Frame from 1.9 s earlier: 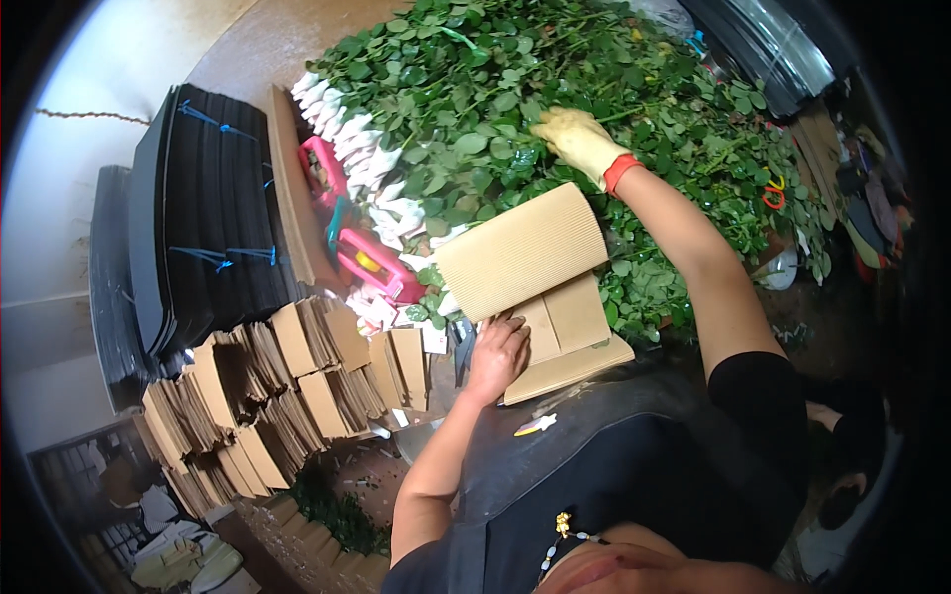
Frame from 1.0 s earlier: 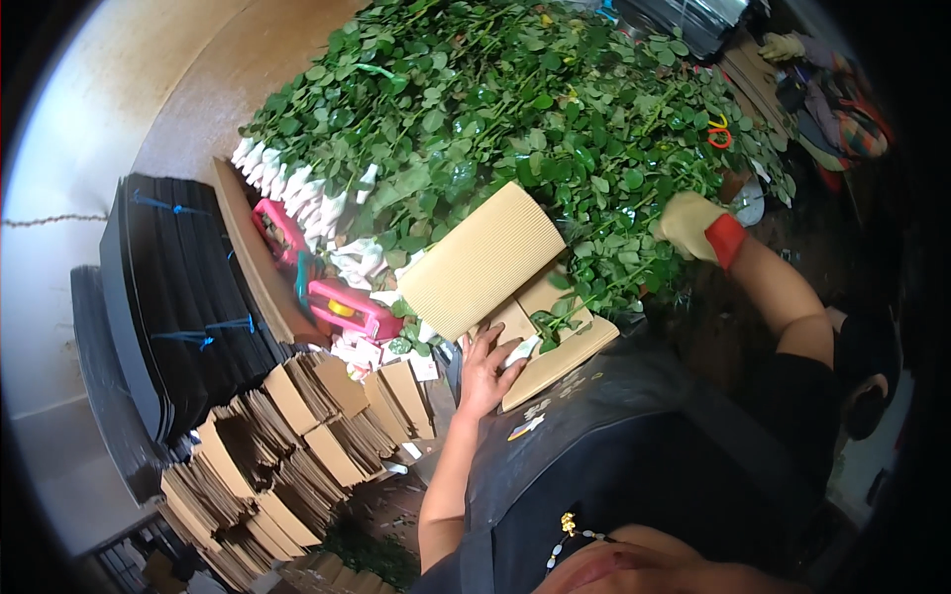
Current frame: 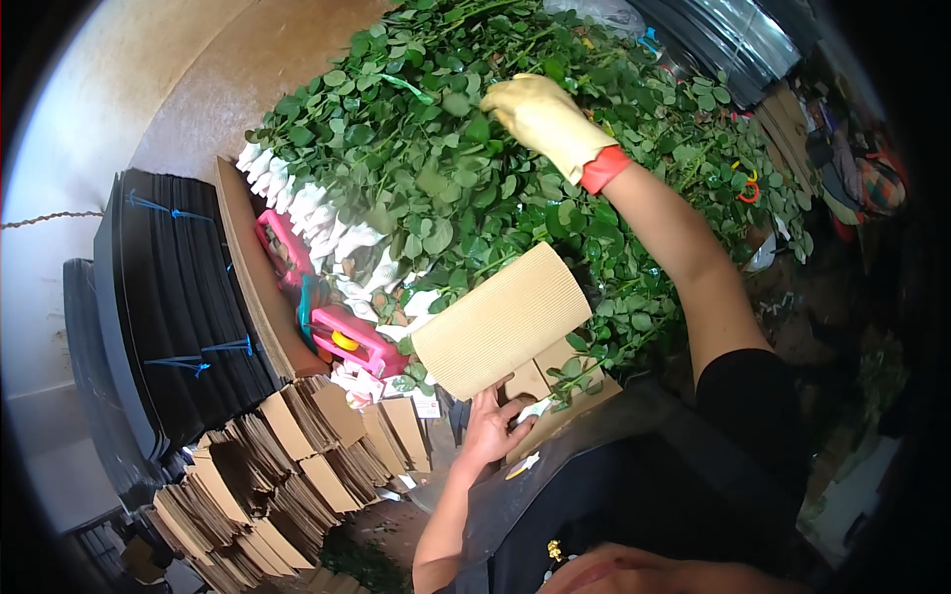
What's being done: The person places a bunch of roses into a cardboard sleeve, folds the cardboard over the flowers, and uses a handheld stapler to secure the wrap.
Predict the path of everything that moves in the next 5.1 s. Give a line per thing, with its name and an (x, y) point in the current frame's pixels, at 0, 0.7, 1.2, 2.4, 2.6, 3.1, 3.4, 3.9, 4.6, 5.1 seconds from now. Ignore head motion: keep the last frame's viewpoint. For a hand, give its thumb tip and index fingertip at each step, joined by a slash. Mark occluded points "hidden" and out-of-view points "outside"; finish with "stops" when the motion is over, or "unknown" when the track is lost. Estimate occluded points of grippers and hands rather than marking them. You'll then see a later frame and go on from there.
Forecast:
long-stemmed rose: hidden (459, 205) (433, 186) (587, 358) (574, 359) stops
long-stemmed rose: hidden hidden hidden hidden hidden (433, 191) (430, 144) (575, 304) (586, 341) (561, 334)
left hand: (533, 420)/(532, 400) (533, 417)/(532, 399) (528, 417)/(526, 399) (533, 409)/(509, 369) (531, 410)/(522, 385) (526, 399)/(518, 392) (528, 399)/(523, 387) (526, 392)/(498, 362) (522, 391)/(510, 366) (513, 379)/(481, 354)
right hand: (500, 109)/(491, 107) (534, 174)/(535, 171) (497, 148)/(488, 150) (646, 308)/(637, 314) (636, 322)/(638, 320) (489, 160)/(496, 167) (550, 116)/(519, 112) (656, 302)/(650, 299) (634, 300)/(620, 294) (609, 299)/(613, 293)

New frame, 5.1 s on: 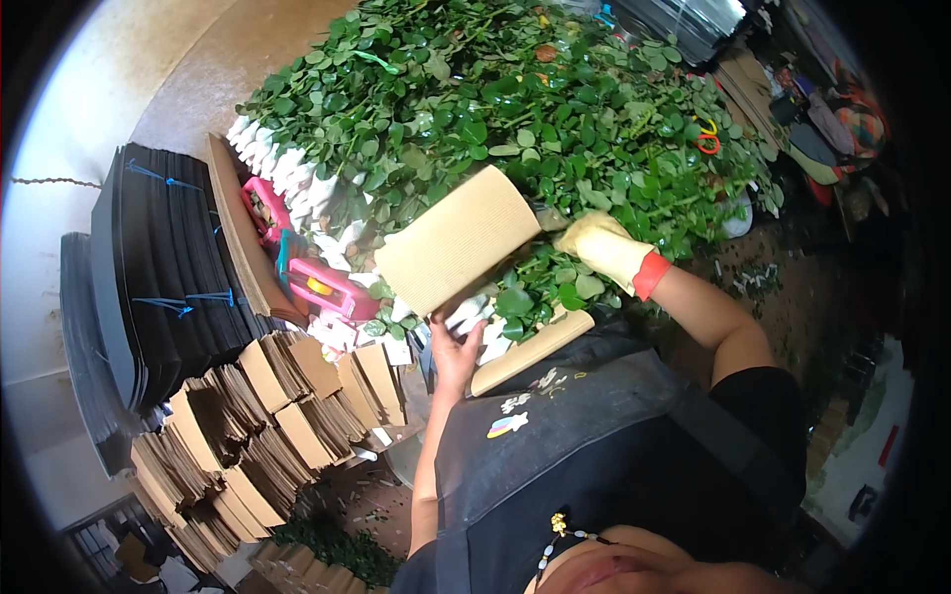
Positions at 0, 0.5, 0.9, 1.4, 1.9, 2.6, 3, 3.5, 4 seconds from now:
long-stemmed rose: hidden hidden hidden (352, 129) (373, 163) (524, 274) (527, 265) (527, 256) (510, 273)
left hand: (483, 323)/(451, 299) (487, 327)/(478, 304) (493, 332)/(482, 313) (494, 336)/(478, 324) (495, 340)/(476, 321) (493, 320)/(469, 297) (490, 313)/(470, 298) (497, 313)/(482, 293) (491, 310)/(468, 295)
right hand: (575, 244)/(579, 240) (490, 150)/(473, 137) (543, 174)/(528, 171) (389, 92)/(376, 83) (421, 94)/(384, 103) (583, 166)/(530, 174) (592, 231)/(572, 214) (597, 221)/(573, 211) (551, 289)/(544, 273)

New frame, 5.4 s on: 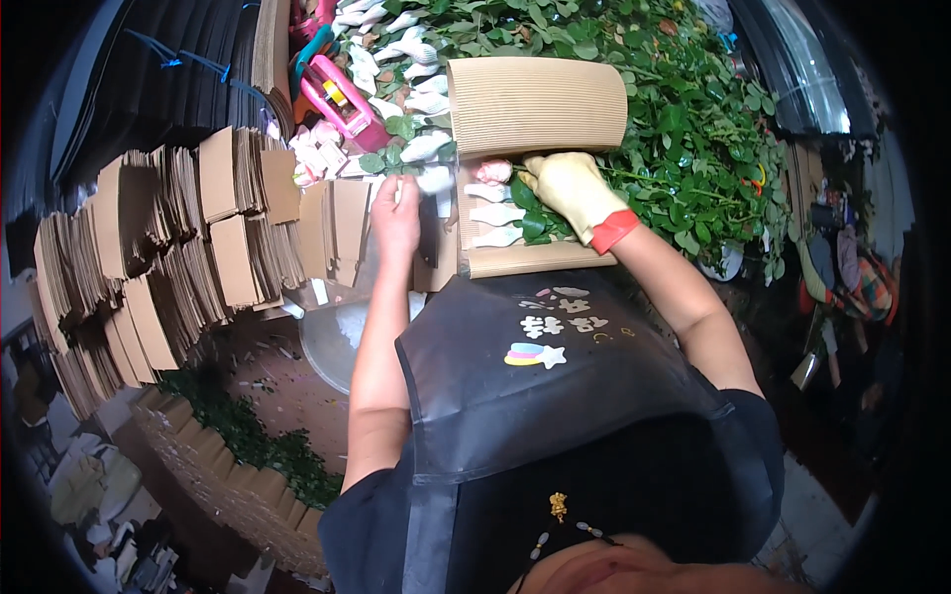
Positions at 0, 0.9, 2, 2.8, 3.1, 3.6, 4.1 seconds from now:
left hand: (415, 181)/(420, 187) (485, 222)/(476, 227) (401, 278)/(398, 276) (503, 238)/(490, 208) (500, 227)/(485, 207) (504, 227)/(490, 193) (504, 223)/(497, 207)
right hand: (525, 177)/(538, 172) (531, 205)/(531, 180) (526, 232)/(523, 233) (515, 225)/(520, 219) (518, 198)/(530, 190) (510, 207)/(520, 196) (512, 214)/(517, 208)

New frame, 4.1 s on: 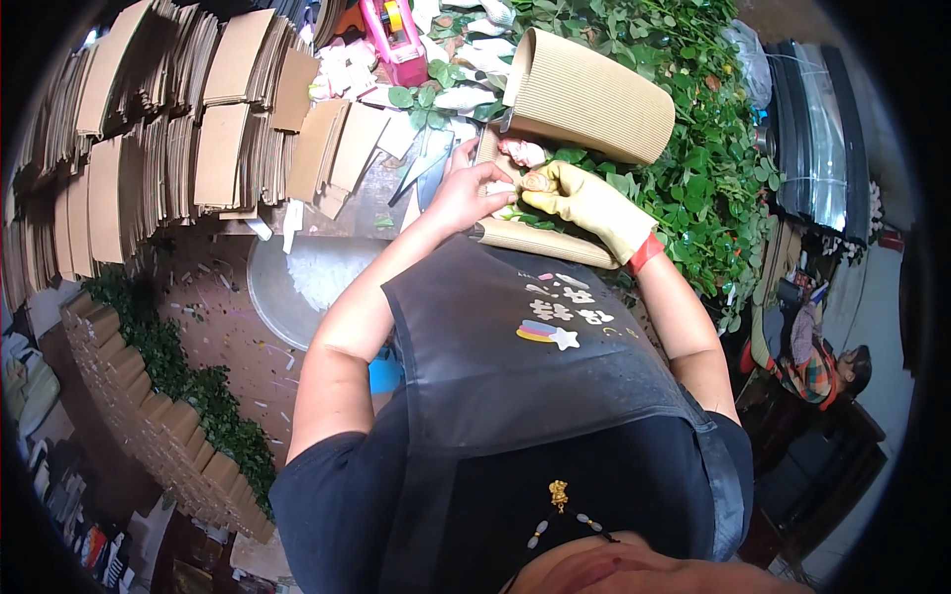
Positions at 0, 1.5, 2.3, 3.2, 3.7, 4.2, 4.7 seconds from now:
long-stemmed rose: hidden hidden hidden outside (586, 170) (551, 161) (541, 161)
left hand: (507, 199)/(506, 183) (504, 202)/(502, 166) (498, 173)/(489, 152) (490, 184)/(480, 172) (496, 169)/(491, 162) (484, 136)/(475, 136) (449, 127)/(453, 135)
right hand: (529, 192)/(530, 189) (522, 180)/(526, 179) (511, 167)/(525, 166) (743, 64)/(735, 17) (680, 208)/(678, 181) (546, 161)/(545, 159) (537, 164)/(536, 159)

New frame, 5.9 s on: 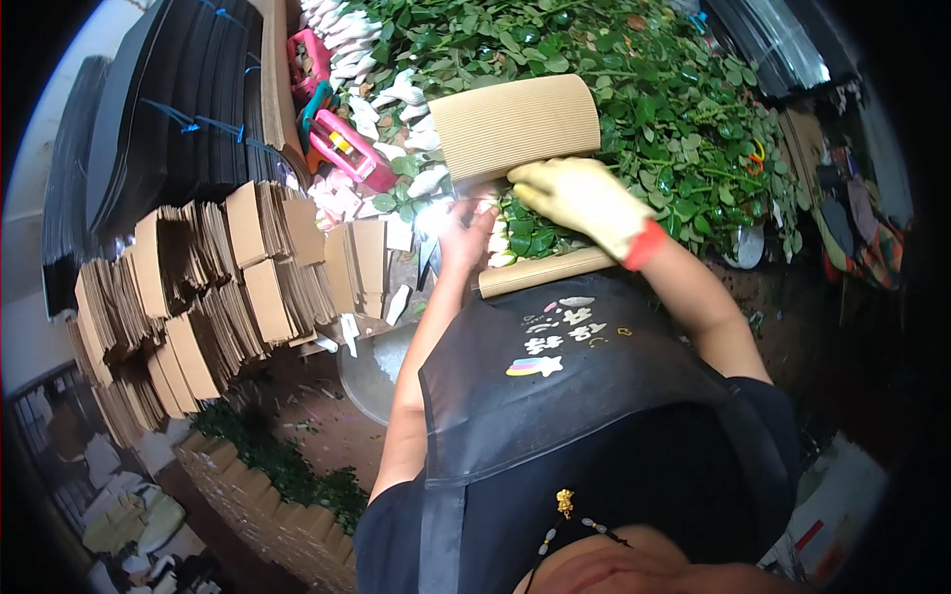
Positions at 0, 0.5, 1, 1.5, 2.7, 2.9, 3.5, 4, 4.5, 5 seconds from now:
corrugated cardboard sleeve: (517, 141) (562, 137) (545, 198) stops
long-stemmed rose: hidden hidden hidden hidden hidden hidden hidden (460, 13) (584, 246) (512, 120)
left hand: (493, 210)/(481, 205) (491, 214)/(483, 207) (529, 234)/(529, 190) (541, 245)/(544, 193) (535, 243)/(536, 205) (470, 244)/(472, 216) (499, 251)/(503, 235) (497, 259)/(501, 240) (504, 280)/(501, 232) (507, 275)/(500, 241)
right hand: (530, 188)/(526, 180) (628, 162)/(606, 147) (556, 233)/(542, 201) (547, 280)/(531, 257) (524, 230)/(538, 241) (517, 231)/(538, 242) (499, 74)/(486, 66) outside (674, 233)/(667, 231) (608, 107)/(584, 96)

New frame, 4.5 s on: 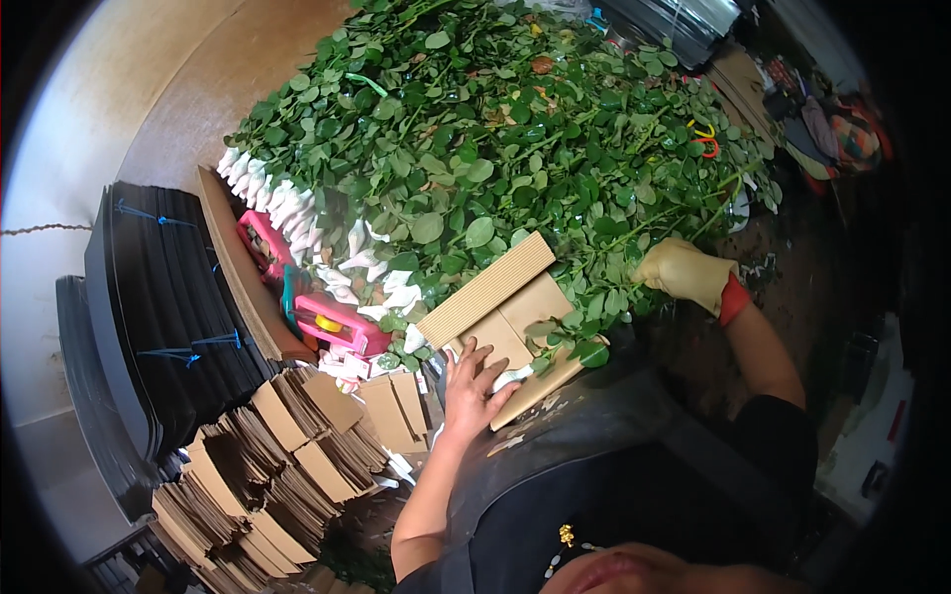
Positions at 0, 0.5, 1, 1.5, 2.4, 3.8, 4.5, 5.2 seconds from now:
long-stemmed rose: (576, 327) (465, 239) (470, 272) hidden hidden hidden hidden hidden
long-stemmed rose: hidden hidden (373, 168) (471, 267) hidden (567, 346) stops
long-stemmed rose: hidden hidden hidden hidden hidden (404, 175) (505, 195) (572, 312)
left hand: (516, 390)/(497, 352) (517, 386)/(500, 359) (516, 384)/(504, 364) (523, 380)/(492, 341) (511, 390)/(509, 372) (520, 388)/(515, 374) (521, 385)/(515, 366) (516, 387)/(500, 354)
right hand: (653, 280)/(647, 280) (547, 185)/(520, 186) (428, 125)/(421, 123) (605, 175)/(556, 186) (404, 87)/(389, 77) (458, 120)/(464, 113) (615, 118)/(572, 104) (648, 259)/(629, 256)

